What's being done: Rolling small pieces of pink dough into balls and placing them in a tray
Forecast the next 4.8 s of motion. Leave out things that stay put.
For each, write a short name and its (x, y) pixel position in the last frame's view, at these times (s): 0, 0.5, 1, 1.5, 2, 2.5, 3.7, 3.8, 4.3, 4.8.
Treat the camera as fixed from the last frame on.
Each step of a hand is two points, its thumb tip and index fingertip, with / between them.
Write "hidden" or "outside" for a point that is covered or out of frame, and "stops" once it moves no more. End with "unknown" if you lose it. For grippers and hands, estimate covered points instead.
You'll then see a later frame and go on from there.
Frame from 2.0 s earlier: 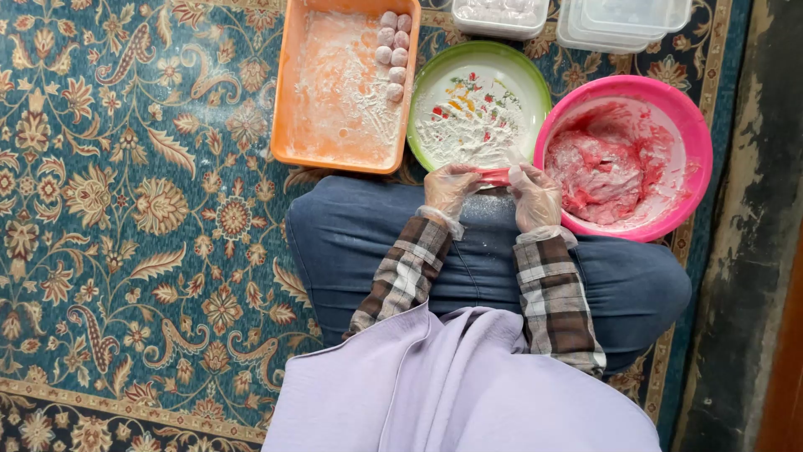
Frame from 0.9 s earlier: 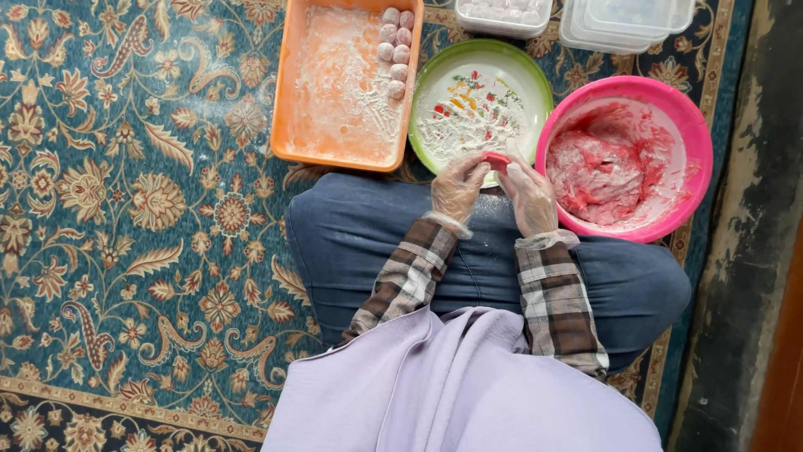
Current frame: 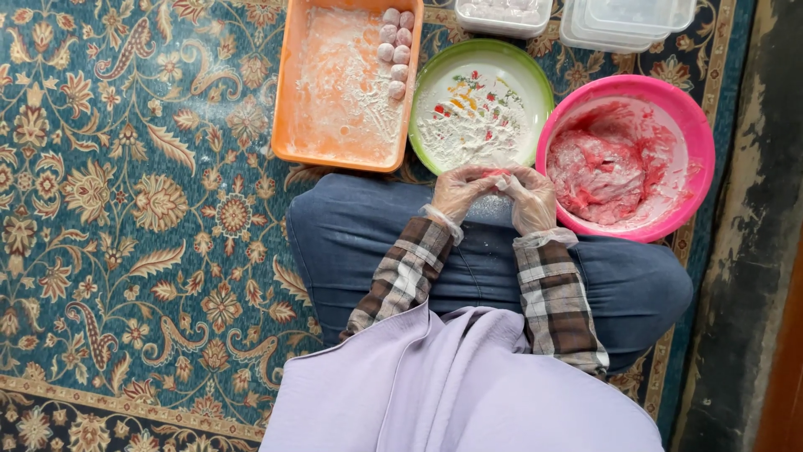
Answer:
left hand: (503, 178)/(497, 166) (491, 173)/(483, 165) (481, 171)/(473, 165) (482, 162)/(473, 157) (479, 161)/(470, 157) (488, 155)/(480, 154) (500, 172)/(488, 167) (504, 177)/(492, 169) (485, 169)/(476, 165) (474, 166)/(466, 162)
right hand: (495, 176)/(501, 165) (504, 170)/(513, 161) (514, 167)/(524, 159) (502, 165)/(513, 155) (510, 171)/(513, 165) (510, 172)/(493, 160) (489, 183)/(496, 162) (487, 182)/(494, 162) (503, 178)/(507, 169) (525, 175)/(528, 168)

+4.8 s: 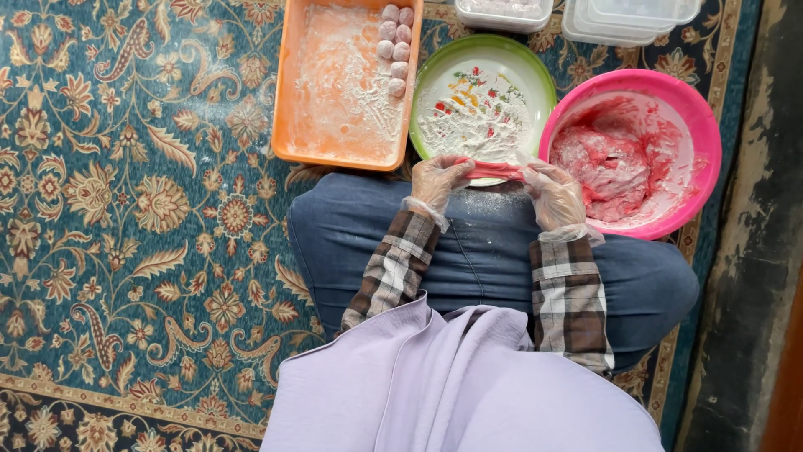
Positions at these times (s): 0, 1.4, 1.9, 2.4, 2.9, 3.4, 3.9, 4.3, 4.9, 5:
small piece of pink dough: (496, 171) (499, 172) (498, 170) (494, 158) (478, 153) (493, 176) (495, 175) (493, 172) (484, 158) (481, 163)
left hand: (474, 164)/(466, 160) (493, 167)/(487, 161) (477, 165)/(470, 161) (484, 157)/(475, 148) (486, 155)/(480, 145) (496, 172)/(492, 165) (484, 170)/(477, 166) (472, 167)/(468, 163) (491, 163)/(478, 149) (497, 174)/(477, 150)
right hand: (525, 172)/(529, 165) (515, 170)/(521, 164) (525, 165)/(533, 159) (504, 163)/(503, 151) (519, 155)/(502, 141) (498, 175)/(502, 161) (513, 171)/(517, 161) (519, 168)/(523, 157) (525, 155)/(494, 149) (524, 153)/(483, 144)

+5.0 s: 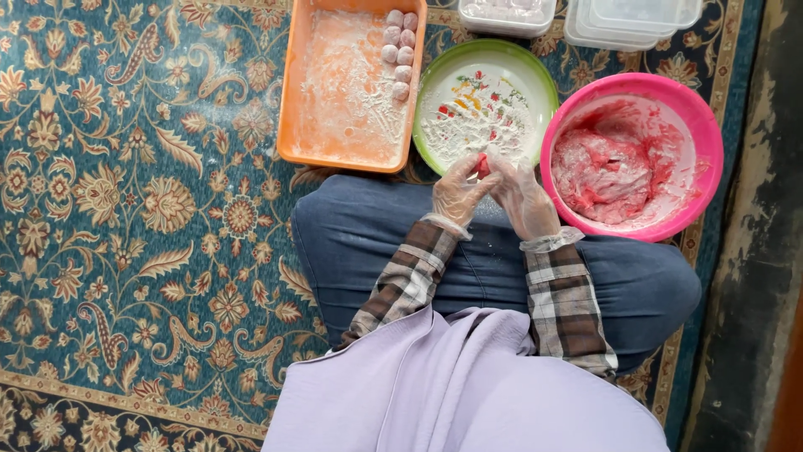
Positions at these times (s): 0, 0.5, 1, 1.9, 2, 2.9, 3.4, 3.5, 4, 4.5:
small piece of pink dough: (483, 167) (494, 178) (497, 179) (490, 173) (492, 173) (494, 177) (501, 183) (502, 181) (500, 178) (493, 172)
left hand: (499, 177)/(479, 154) (496, 181)/(490, 171) (491, 177)/(486, 171) (464, 169)/(457, 164) (465, 168)/(459, 164) (495, 175)/(492, 167) (496, 176)/(488, 173) (494, 176)/(487, 172) (484, 174)/(475, 169) (468, 167)/(461, 163)
right hand: (525, 156)/(485, 148) (493, 183)/(498, 167) (518, 173)/(519, 169) (527, 168)/(528, 165) (526, 168)/(525, 163) (503, 172)/(502, 160) (518, 171)/(520, 175) (522, 170)/(524, 174) (529, 167)/(530, 167) (527, 162)/(527, 161)

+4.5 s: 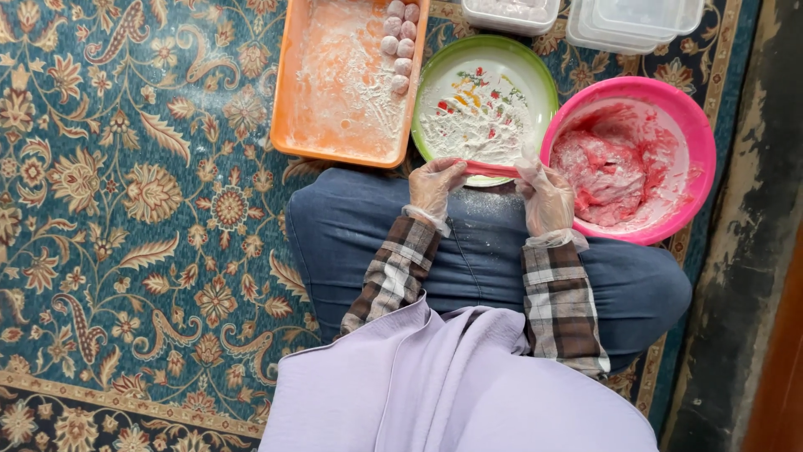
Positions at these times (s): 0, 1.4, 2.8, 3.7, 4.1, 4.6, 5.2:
small piece of pink dough: (492, 169) (497, 180) (488, 161) (512, 172) (489, 190) stops
left hand: (467, 164)/(459, 159) (491, 178)/(485, 173) (506, 164)/(491, 155) (473, 153)/(507, 159) (461, 155)/(507, 155) (506, 186)/(516, 156) (474, 166)/(512, 161)
right hand: (527, 161)/(527, 160) (508, 172)/(519, 172) (542, 169)/(504, 154) (577, 174)/(518, 138) (519, 226)/(491, 181) (494, 199)/(505, 138) (456, 280)/(470, 196)

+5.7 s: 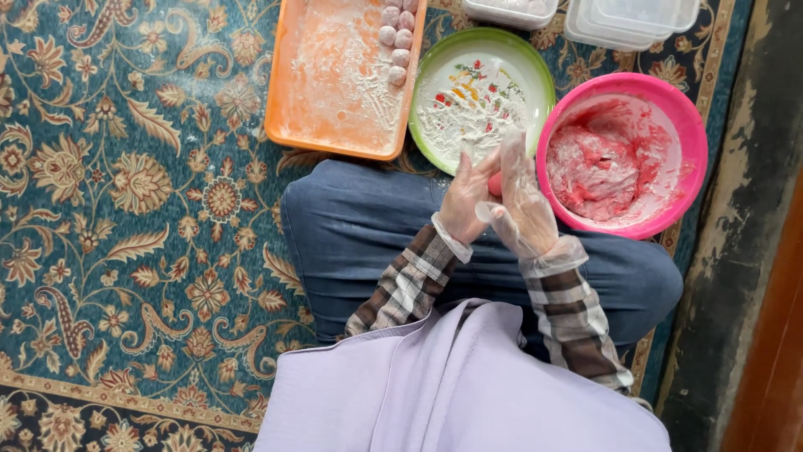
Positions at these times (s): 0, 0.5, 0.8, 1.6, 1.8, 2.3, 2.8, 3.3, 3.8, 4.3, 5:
small piece of pink dough: (496, 185) hidden hidden hidden (485, 180) (485, 180) (485, 180) (471, 192) (470, 195) hidden hidden
left hand: (466, 149)/(509, 139) (465, 157)/(510, 153) (476, 168)/(511, 157) (463, 156)/(504, 148) (462, 160)/(502, 148) (449, 154)/(488, 143) (457, 152)/(505, 143) (449, 146)/(492, 136) (465, 149)/(492, 153) (507, 177)/(502, 175) (451, 137)/(500, 129)
right hand: (487, 210)/(503, 143) (452, 267)/(467, 180) (468, 211)/(490, 136) (453, 243)/(466, 159) (463, 198)/(488, 123) (444, 283)/(466, 200) (479, 211)/(495, 136) (460, 260)/(478, 184) (499, 188)/(528, 142) (493, 186)/(510, 153) (459, 174)/(488, 117)

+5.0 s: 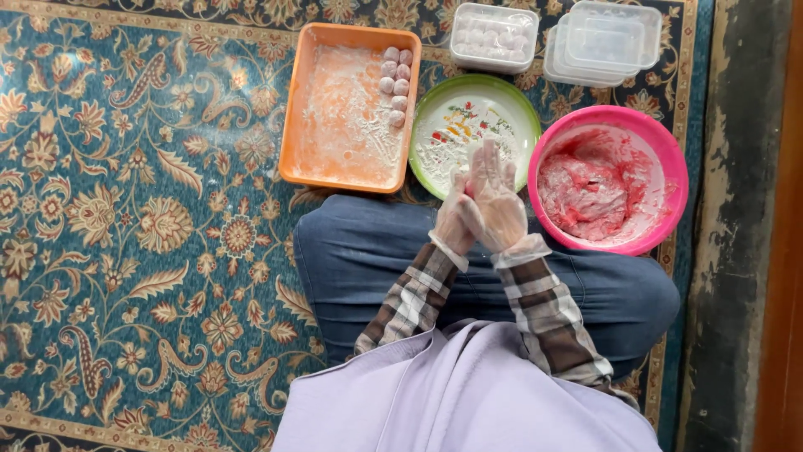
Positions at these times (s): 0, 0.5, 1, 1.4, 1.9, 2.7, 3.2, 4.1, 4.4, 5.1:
small piece of pink dough: hidden (470, 195) hidden hidden hidden (472, 218) (484, 196) (485, 203) (486, 206) hidden
left hand: (444, 165)/(487, 156) (451, 163)/(486, 159) (456, 172)/(492, 162) (447, 166)/(486, 156) (467, 184)/(498, 174) (450, 173)/(500, 169) (446, 176)/(500, 165) (464, 184)/(499, 175) (444, 179)/(493, 166) (469, 186)/(516, 178)
right hand: (453, 197)/(476, 146) (458, 259)/(482, 195) (461, 202)/(485, 141) (449, 279)/(469, 209) (463, 205)/(494, 144) (463, 296)/(477, 216) (467, 224)/(494, 161) (464, 217)/(491, 150) (468, 260)/(496, 199) (449, 300)/(466, 217)

